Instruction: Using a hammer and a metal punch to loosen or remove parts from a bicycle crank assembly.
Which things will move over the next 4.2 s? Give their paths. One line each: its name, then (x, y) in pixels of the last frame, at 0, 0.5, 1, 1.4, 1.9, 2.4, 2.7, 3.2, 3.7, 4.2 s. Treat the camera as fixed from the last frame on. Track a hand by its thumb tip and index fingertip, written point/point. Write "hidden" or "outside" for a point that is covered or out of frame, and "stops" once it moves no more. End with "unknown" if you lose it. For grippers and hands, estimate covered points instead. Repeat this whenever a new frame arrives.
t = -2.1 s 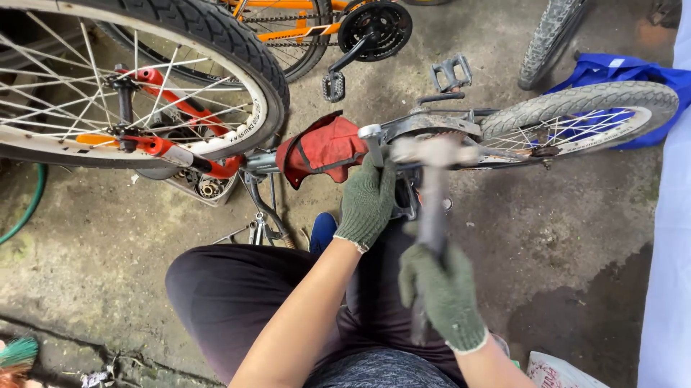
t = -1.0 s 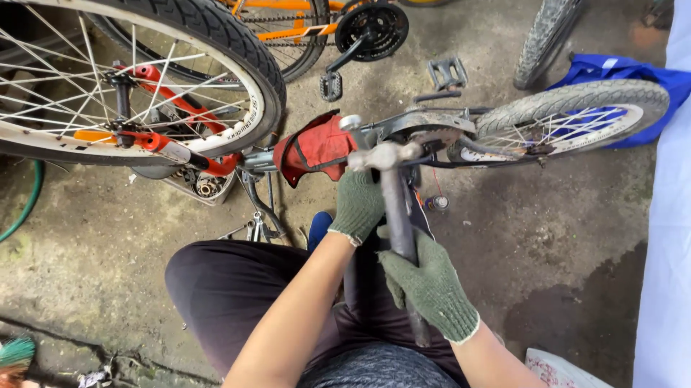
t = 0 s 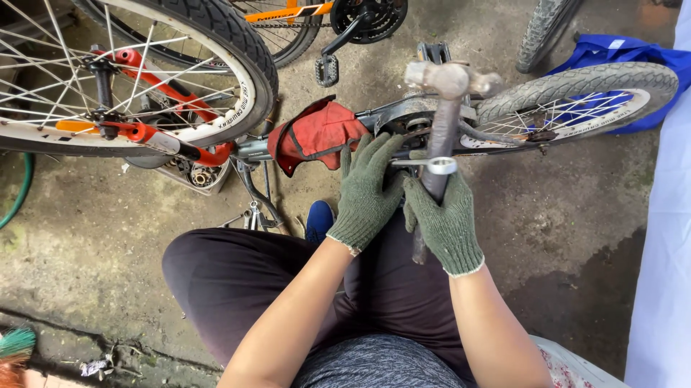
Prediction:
ball-peen hammer: (444, 131) (465, 132) (434, 149) (427, 144) (420, 142) (405, 142) (395, 145) (387, 151) (386, 154) (390, 144)
silver combination wrench: (419, 163) (422, 154) hidden hidden hidden (381, 153) (365, 157) (353, 165) (336, 171) (352, 151)
left hand: (406, 179)/(402, 136) (427, 159)/(439, 141) (458, 113)/(472, 101) (400, 118)/(423, 88) (388, 103)/(365, 118) (359, 135)/(343, 144) (349, 147)/(342, 153) (339, 148)/(337, 146) (329, 162)/(314, 164) (340, 136)/(335, 125)
right hand: (406, 176)/(413, 184) (420, 173)/(438, 164) (403, 182)/(433, 169) (407, 177)/(429, 165) (404, 181)/(424, 167) (399, 182)/(417, 167) (398, 185)/(411, 165) (396, 188)/(405, 176) (389, 187)/(399, 176) (387, 177)/(404, 160)

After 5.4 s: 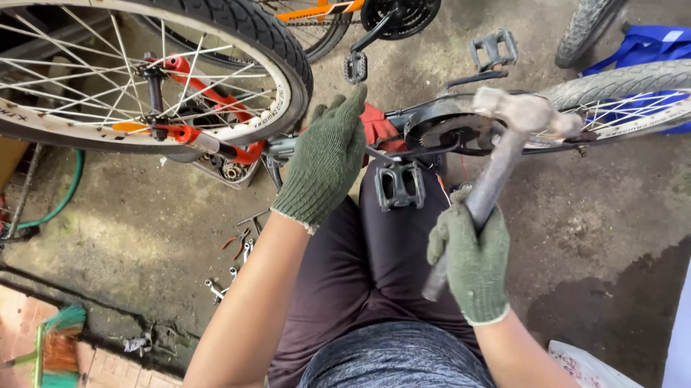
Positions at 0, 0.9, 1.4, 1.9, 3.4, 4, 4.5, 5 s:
ball-peen hammer: (500, 167) (393, 189) (405, 186) (461, 159) (395, 187) (399, 172) (420, 159) (462, 169)
silver combination wrench: (373, 153) (350, 152) (349, 157) (352, 161) (338, 173) (335, 164) (348, 168) (354, 164)
left hand: (361, 127)/(364, 85) (341, 138)/(348, 99) (334, 144)/(339, 109) (336, 139)/(330, 112) (310, 149)/(313, 112) (313, 155)/(307, 114) (325, 154)/(318, 162) (345, 172)/(325, 172)
right hand: (439, 214)/(437, 210) (390, 240)/(408, 225) (395, 234)/(413, 221) (414, 214)/(427, 202) (383, 223)/(404, 215) (390, 219)/(409, 215) (402, 218)/(434, 190) (429, 222)/(464, 206)

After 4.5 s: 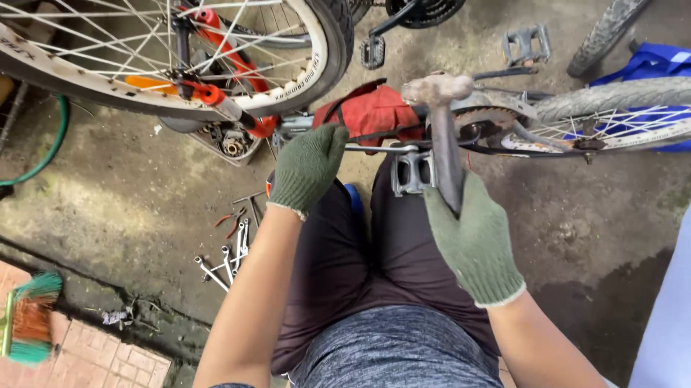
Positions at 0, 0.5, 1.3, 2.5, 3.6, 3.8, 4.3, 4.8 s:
ball-peen hammer: (444, 140) (482, 154) (583, 205) (499, 170) (427, 170) (384, 209) (399, 193) (400, 174)
silver combination wrench: (364, 148) (368, 145) (401, 130) (391, 152) (367, 150) (375, 157) (376, 160) (358, 151)
left hand: (343, 130)/(332, 139) (358, 152)/(337, 150) (382, 129)/(359, 127) (376, 146)/(350, 160) (346, 126)/(346, 107) (356, 140)/(350, 114) (365, 148)/(362, 138) (344, 149)/(351, 124)
right hand: (421, 198)/(453, 173) (446, 204)/(478, 191) (539, 232)/(550, 241) (482, 218)/(507, 199) (407, 225)/(428, 195) (388, 241)/(399, 214) (397, 234)/(413, 199) (391, 215)/(417, 184)

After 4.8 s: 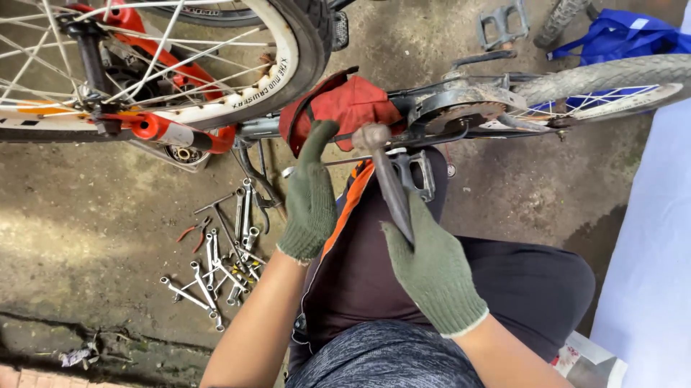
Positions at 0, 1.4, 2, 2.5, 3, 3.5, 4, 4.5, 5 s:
ball-peen hammer: (389, 181) (371, 180) (354, 190) (401, 182) (447, 149) (450, 153) (368, 198) (374, 195) (454, 166)
silver combination wrench: (341, 162) (347, 158) (361, 156) (362, 159) (362, 166) (358, 169) (356, 166) (357, 168) (349, 152)
left hand: (325, 162)/(331, 127) (299, 181)/(303, 156) (324, 177)/(314, 167) (352, 174)/(337, 169) (351, 163)/(342, 185) (321, 168)/(320, 185) (311, 175)/(319, 173) (315, 167)/(321, 174) (316, 162)/(313, 152)
right hand: (382, 230)/(408, 191) (372, 238)/(394, 189) (366, 246)/(384, 196) (401, 223)/(421, 188) (421, 187)/(456, 176) (433, 191)/(461, 181) (372, 237)/(391, 233) (372, 237)/(398, 225) (425, 197)/(454, 202)

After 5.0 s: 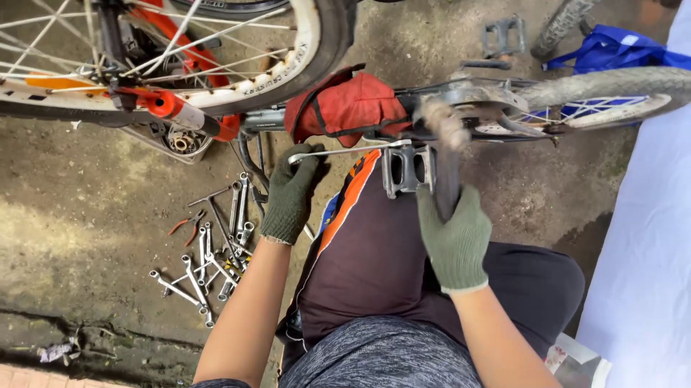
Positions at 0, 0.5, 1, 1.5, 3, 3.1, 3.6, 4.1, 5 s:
ball-peen hammer: (447, 164) (456, 138) (458, 144) (461, 161) (535, 223) (535, 221) (537, 216) (521, 205) (523, 208)
silver combination wrench: (345, 150) (341, 124) (503, 126) (556, 120) hidden hidden (500, 153) (492, 138) (421, 143)
left hand: (313, 159)/(310, 150) (314, 116)/(303, 113) (503, 149)/(537, 109) (567, 141)/(571, 114) (508, 167)/(478, 160) (500, 161)/(471, 155) (507, 147)/(487, 152) (507, 149)/(504, 142) (484, 150)/(479, 150)
right hand: (420, 193)/(447, 199) (414, 173)/(447, 173) (426, 170)/(451, 168) (433, 169)/(451, 174) (509, 220)/(506, 229) (507, 218)/(505, 228) (504, 212)/(504, 223) (488, 208)/(489, 220) (490, 206)/(490, 216)

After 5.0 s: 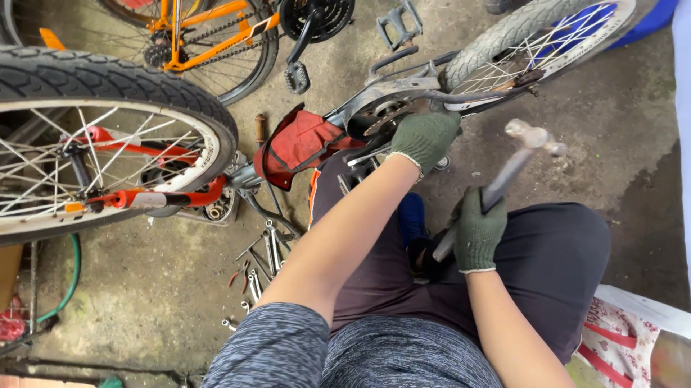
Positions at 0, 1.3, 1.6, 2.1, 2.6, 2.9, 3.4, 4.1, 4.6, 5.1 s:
ball-peen hammer: (506, 178) (471, 190) (441, 195) (428, 189) (424, 189) (432, 191) (425, 193) (423, 194) (457, 193) (430, 187)
left hand: (450, 130)/(446, 131) (453, 121)/(446, 114) (446, 111)/(445, 108) (432, 128)/(432, 116) (435, 124)/(455, 110) (438, 108)/(462, 98) (442, 108)/(460, 110) (437, 110)/(449, 108) (440, 111)/(460, 112) (449, 109)/(463, 108)
right hand: (468, 188)/(474, 198) (476, 195)/(461, 186) (450, 196)/(427, 192) (436, 187)/(416, 183) (433, 188)/(420, 190) (428, 193)/(415, 197) (430, 191)/(418, 192) (429, 195)/(413, 190) (440, 192)/(427, 184) (432, 189)/(422, 183)

